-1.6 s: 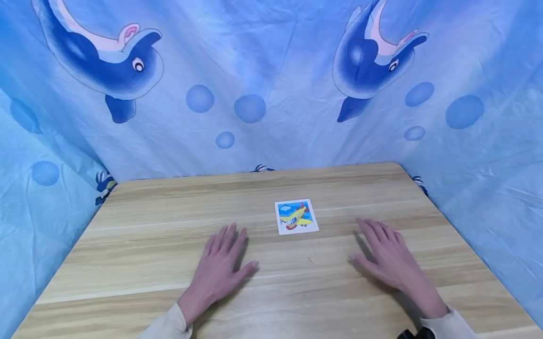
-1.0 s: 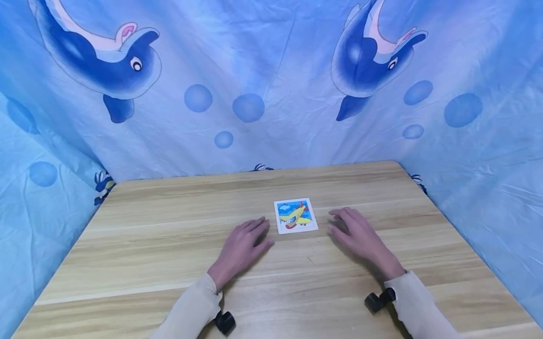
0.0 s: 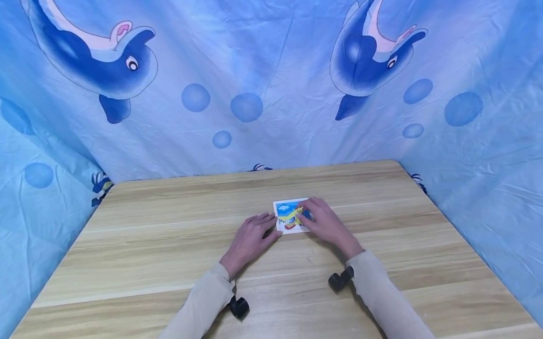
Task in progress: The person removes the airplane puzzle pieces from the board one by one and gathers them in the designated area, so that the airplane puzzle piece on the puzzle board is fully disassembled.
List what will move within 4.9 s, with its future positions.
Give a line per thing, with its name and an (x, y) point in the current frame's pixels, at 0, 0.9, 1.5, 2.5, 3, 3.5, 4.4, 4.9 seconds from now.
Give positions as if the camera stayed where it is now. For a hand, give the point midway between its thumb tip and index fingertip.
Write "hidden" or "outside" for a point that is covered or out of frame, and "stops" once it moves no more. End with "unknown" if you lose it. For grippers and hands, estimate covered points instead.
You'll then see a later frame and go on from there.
right hand: (292, 213) (275, 208) stops

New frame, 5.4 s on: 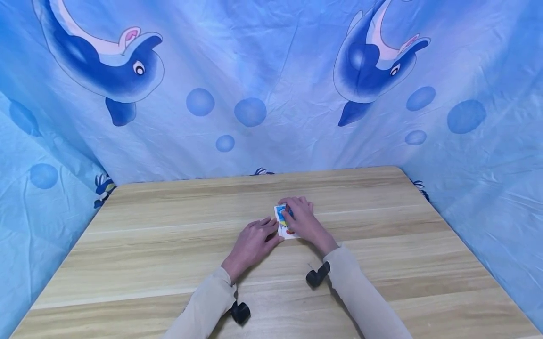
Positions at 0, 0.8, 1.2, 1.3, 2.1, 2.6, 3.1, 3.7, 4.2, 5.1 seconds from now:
blue puzzle piece with cloud: (282, 209) (317, 206) (330, 210) stops
right hand: (275, 209) (312, 206) (326, 209) (328, 209) (330, 209) (333, 204) (310, 208) (286, 212) stops

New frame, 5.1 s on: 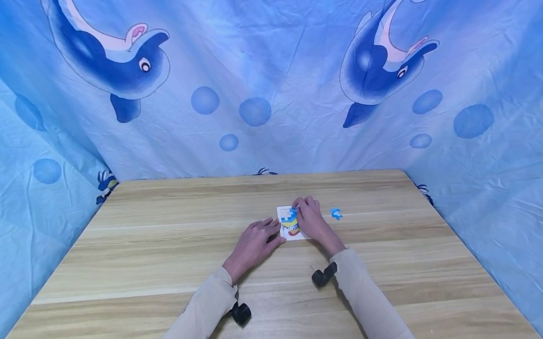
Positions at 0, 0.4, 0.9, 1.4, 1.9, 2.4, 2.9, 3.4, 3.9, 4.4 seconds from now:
blue sky puzzle piece: (294, 211) (294, 211) (296, 209) (295, 210) (295, 209) (301, 207) (316, 207) (343, 206) (357, 212) (358, 212)
right hand: (290, 210) (290, 210) (289, 210) (288, 211) (287, 209) (294, 207) (313, 206) (341, 205) (357, 210) (359, 211)

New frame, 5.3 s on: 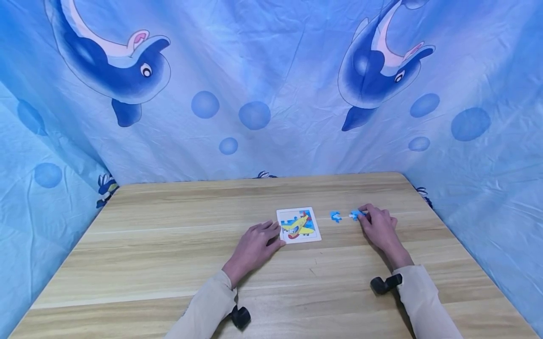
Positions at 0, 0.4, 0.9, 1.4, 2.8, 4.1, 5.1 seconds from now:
right hand: (357, 213) (357, 214) (358, 212) (335, 212) (299, 215) stops

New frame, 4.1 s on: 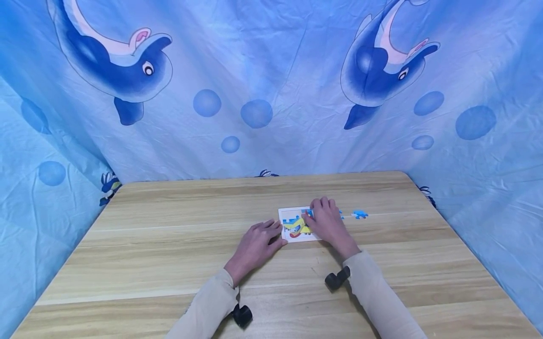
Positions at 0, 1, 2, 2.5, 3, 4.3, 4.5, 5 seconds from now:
puzzle piece with red and yellow airplane tail: (307, 212) (306, 212) (306, 209) (313, 208) (335, 207) (379, 212) (383, 213) (383, 214)
right hand: (303, 214) (303, 214) (301, 208) (311, 206) (334, 204) (380, 209) (383, 209) (385, 211)

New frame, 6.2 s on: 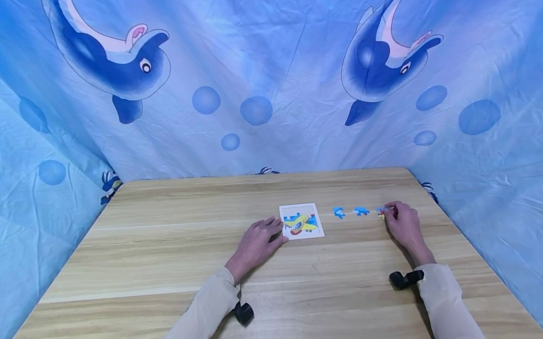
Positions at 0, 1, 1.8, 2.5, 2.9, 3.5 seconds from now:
right hand: (385, 209) (343, 212) (305, 217) (287, 220) stops

